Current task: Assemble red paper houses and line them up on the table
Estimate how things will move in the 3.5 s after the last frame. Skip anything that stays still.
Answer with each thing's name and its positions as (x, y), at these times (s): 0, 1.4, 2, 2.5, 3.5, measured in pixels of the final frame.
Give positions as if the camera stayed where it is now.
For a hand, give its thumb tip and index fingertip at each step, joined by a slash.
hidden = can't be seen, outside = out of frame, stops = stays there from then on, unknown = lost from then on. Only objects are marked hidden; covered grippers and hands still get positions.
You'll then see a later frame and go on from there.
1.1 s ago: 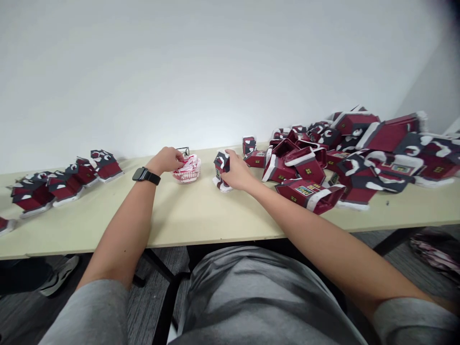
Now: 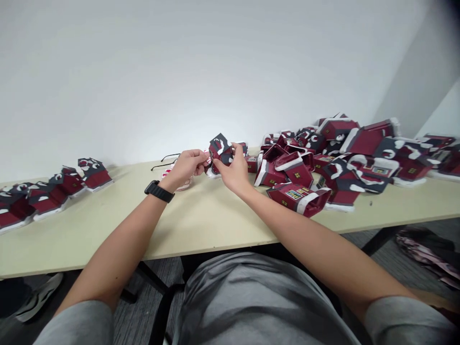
red paper house with dark snowy roof: (219, 154) (216, 163) (213, 170) (213, 176) (207, 190)
small red and white paper sign: (207, 162) (210, 168) (210, 172) hidden hidden
left hand: (212, 154)/(205, 164) (210, 171)/(205, 171) (211, 170)/(210, 161) (213, 179)/(217, 167) (219, 170)/(217, 163)
right hand: (217, 159)/(228, 144) (220, 170)/(219, 152) (214, 174)/(215, 157) (211, 180)/(211, 160) (205, 178)/(204, 161)

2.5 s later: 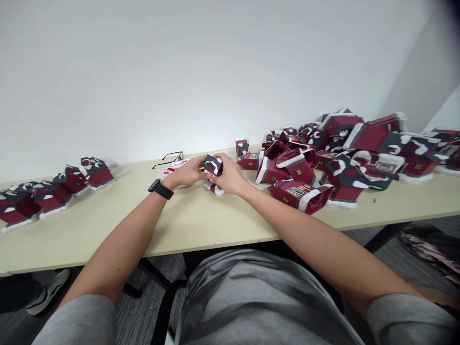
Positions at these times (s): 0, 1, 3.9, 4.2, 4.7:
red paper house with dark snowy roof: (213, 173) (207, 188) hidden hidden hidden
red paper house with dark snowy roof: (300, 196) (300, 196) (301, 179) (245, 138) (213, 148)
left hand: (213, 176)/(217, 165) (219, 167)/(217, 161) (307, 197)/(292, 153) (247, 164)/(247, 117) (215, 169)/(212, 136)

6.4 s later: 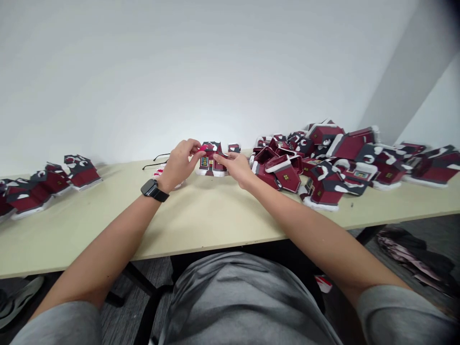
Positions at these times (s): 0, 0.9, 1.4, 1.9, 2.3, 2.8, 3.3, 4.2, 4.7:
red paper house with dark snowy roof: (212, 159) (211, 162) (211, 161) (212, 159) (210, 160) (213, 161) (212, 165) (101, 202) (45, 205)
small red and white paper sign: (202, 151) (209, 158) (211, 156) (211, 153) (210, 156) hidden hidden hidden hidden
left hand: (203, 153)/(201, 150) (203, 156)/(207, 162) (199, 156)/(210, 159) (205, 153)/(203, 143) (209, 154)/(210, 149) (214, 159)/(211, 146) (214, 163)/(209, 151) (75, 203)/(85, 185) (44, 201)/(43, 199)

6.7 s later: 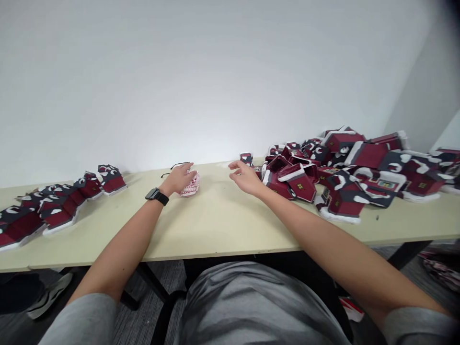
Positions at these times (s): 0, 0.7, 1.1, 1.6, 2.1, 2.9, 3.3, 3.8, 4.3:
red paper house with white base: (298, 182) (298, 182) (298, 182) (298, 182) (298, 182) (298, 182) (298, 182) (298, 182) (276, 187)
left hand: (196, 172)/(195, 166) (199, 176)/(196, 179) stops
right hand: (232, 176)/(229, 169) (232, 178)/(229, 171) (232, 178)/(228, 171) (231, 178)/(227, 171) (230, 179)/(225, 172) (229, 177)/(224, 170) (230, 177)/(225, 169) (233, 177)/(227, 167) (256, 176)/(260, 172)

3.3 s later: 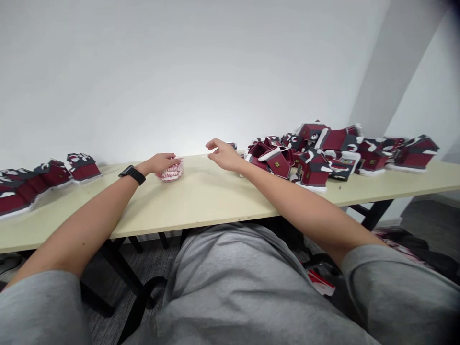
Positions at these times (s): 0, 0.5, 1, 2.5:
red paper house with white base: (275, 162) (275, 162) (256, 167) (239, 172)
right hand: (211, 156)/(206, 148) (215, 156)/(209, 148) (238, 159)/(241, 156) (217, 166)/(213, 166)

